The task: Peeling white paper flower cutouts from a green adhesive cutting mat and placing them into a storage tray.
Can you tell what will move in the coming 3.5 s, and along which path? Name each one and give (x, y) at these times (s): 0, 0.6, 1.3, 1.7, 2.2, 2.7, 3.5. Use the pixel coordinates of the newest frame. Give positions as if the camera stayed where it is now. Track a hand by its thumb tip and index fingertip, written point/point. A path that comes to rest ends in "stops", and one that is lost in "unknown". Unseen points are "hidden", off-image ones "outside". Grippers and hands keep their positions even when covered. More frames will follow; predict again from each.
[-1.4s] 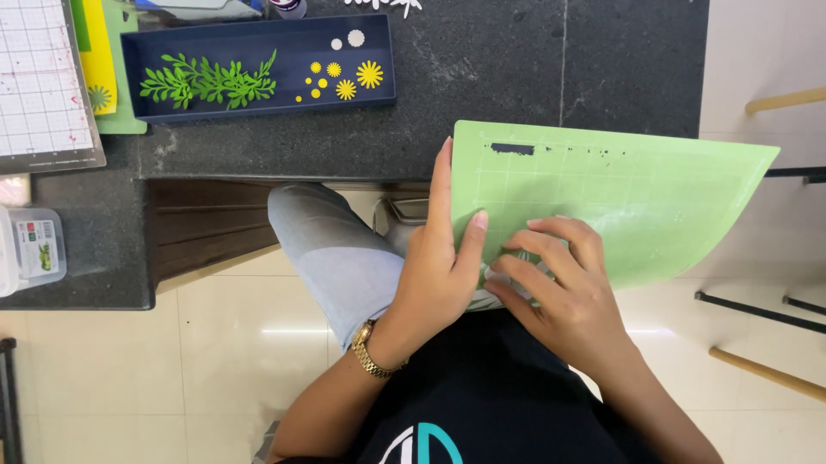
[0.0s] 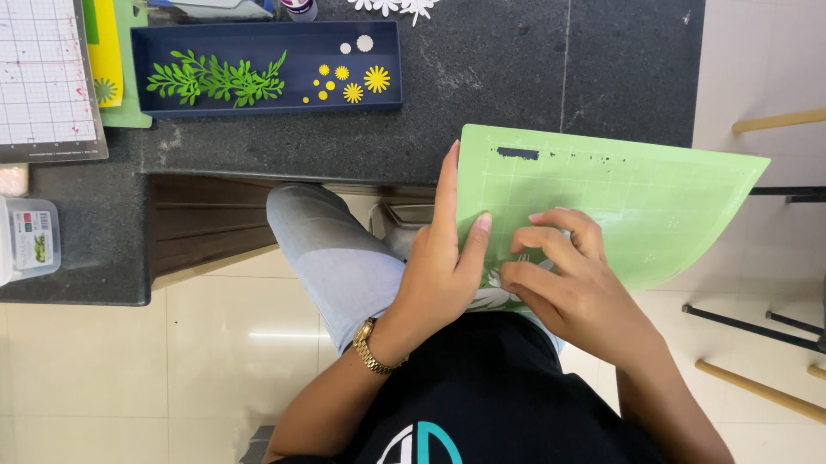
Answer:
left hand: (484, 220)/(456, 148) (484, 219)/(457, 146) (468, 208)/(437, 143) (480, 212)/(438, 149) (486, 221)/(443, 158) (488, 222)/(444, 159) (480, 209)/(441, 142)
right hand: (507, 276)/(509, 285) (530, 302)/(533, 313) (544, 267)/(551, 255) (535, 268)/(550, 255) (531, 270)/(550, 260) (538, 269)/(554, 259) (538, 283)/(542, 285)

